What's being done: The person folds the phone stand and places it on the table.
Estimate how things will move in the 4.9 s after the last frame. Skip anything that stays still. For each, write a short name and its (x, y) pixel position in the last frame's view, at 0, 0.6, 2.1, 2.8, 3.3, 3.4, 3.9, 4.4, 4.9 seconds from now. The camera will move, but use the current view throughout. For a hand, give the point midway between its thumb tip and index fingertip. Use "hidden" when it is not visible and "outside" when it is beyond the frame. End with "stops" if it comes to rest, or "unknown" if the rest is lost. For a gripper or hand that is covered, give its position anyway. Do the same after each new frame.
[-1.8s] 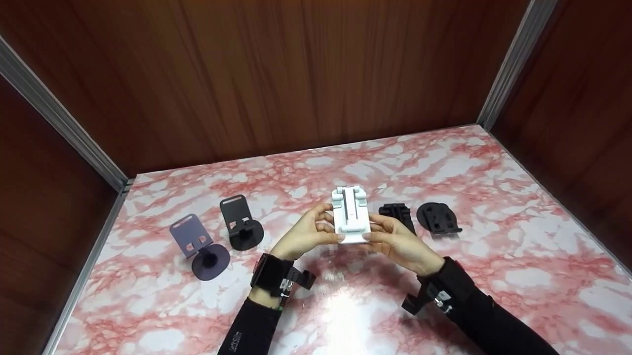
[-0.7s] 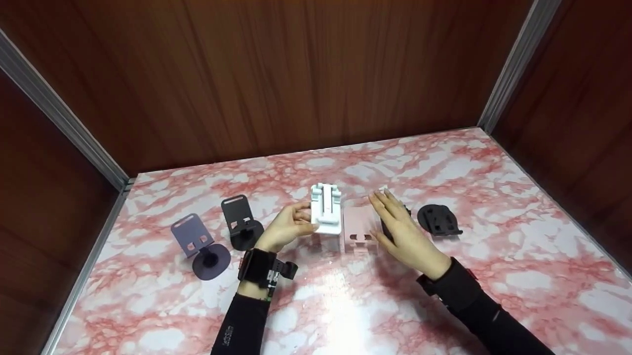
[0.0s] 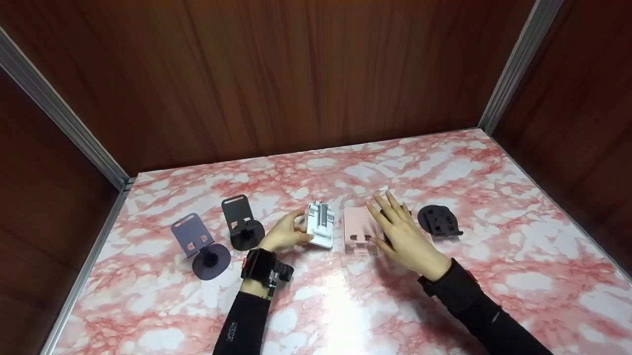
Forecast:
dark gray round-base phone stand: (242, 222) (242, 222) (242, 222) (242, 222) (242, 222) (242, 222) (247, 221) (255, 224) (279, 221)
left hand: (315, 222) (316, 232) (303, 227) (253, 214) (243, 206) (242, 204) (241, 205) (252, 211) (277, 210)

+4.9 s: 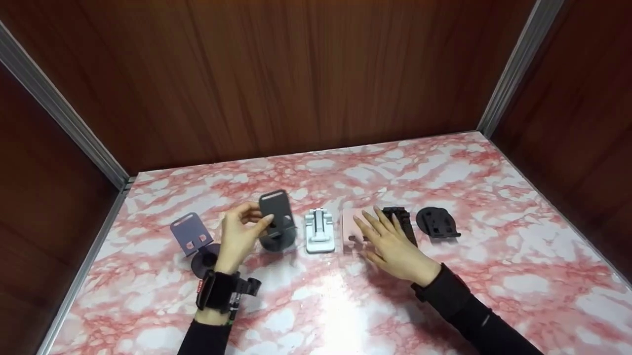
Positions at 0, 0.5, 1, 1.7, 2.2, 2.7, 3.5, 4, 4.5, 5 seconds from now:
dark gray round-base phone stand: (278, 221) (317, 232) (332, 232) (336, 235) (342, 235) (340, 235) (335, 235) (336, 238) (341, 243) (341, 247)
left hand: (275, 210) (316, 220) (330, 221) (332, 225) (333, 231) (331, 232) (323, 232) (326, 237) (335, 244) (336, 248)
right hand: (363, 232) (357, 236) (349, 238) (351, 244) (353, 236) (352, 239) (351, 242) (356, 238) (366, 236) (365, 232)

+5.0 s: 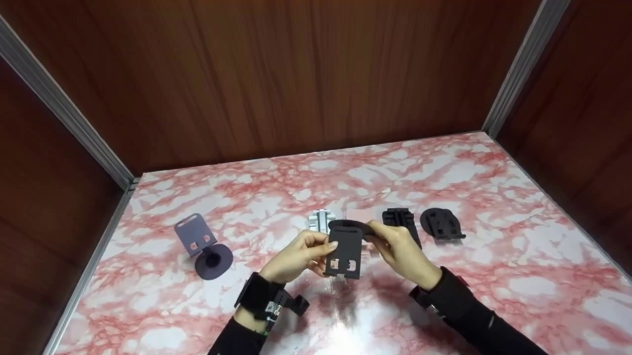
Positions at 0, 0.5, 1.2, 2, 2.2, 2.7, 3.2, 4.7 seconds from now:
dark gray round-base phone stand: (345, 248) (347, 245) (351, 241) (349, 236) (349, 236) (348, 235) (351, 233) (352, 238)
left hand: (340, 249) (346, 245) (347, 244) (344, 239) (343, 238) (342, 224) (347, 231) (349, 240)

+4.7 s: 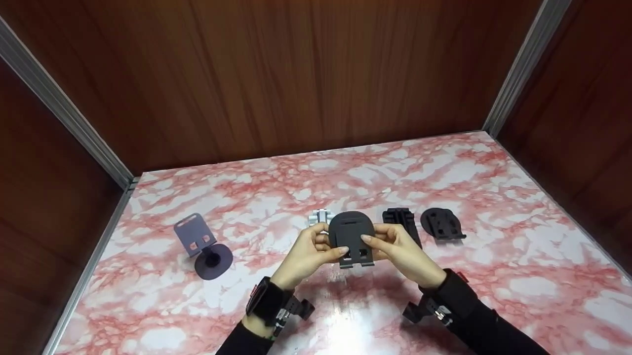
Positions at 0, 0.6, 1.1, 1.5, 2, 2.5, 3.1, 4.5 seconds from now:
dark gray round-base phone stand: (353, 239) (353, 238) (350, 239) (349, 240) (338, 237) (308, 230) (287, 229) (288, 238)
left hand: (349, 240) (349, 239) (348, 235) (347, 235) (337, 232) (306, 226) (288, 224) (279, 228)

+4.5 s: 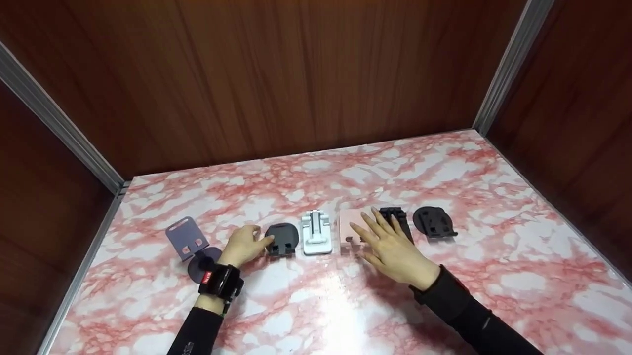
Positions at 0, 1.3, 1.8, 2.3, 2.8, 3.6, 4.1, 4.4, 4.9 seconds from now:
left hand: (272, 230) (283, 229) (280, 235) (266, 240) (254, 238) (221, 228) (215, 229) (208, 229) (193, 232)

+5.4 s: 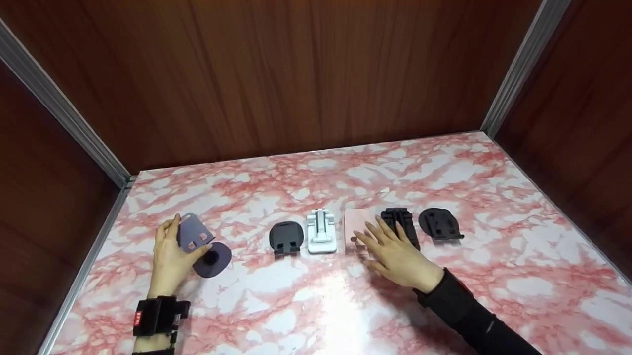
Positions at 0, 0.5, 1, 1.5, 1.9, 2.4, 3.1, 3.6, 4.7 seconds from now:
purple round-base phone stand: (202, 245) (201, 243) (203, 241) (205, 242) (224, 241) (260, 242) (316, 241) (336, 242) (340, 241)
left hand: (197, 226) (188, 224) (192, 230) (196, 227) (216, 225) (256, 222) (315, 220) (334, 221) (333, 231)

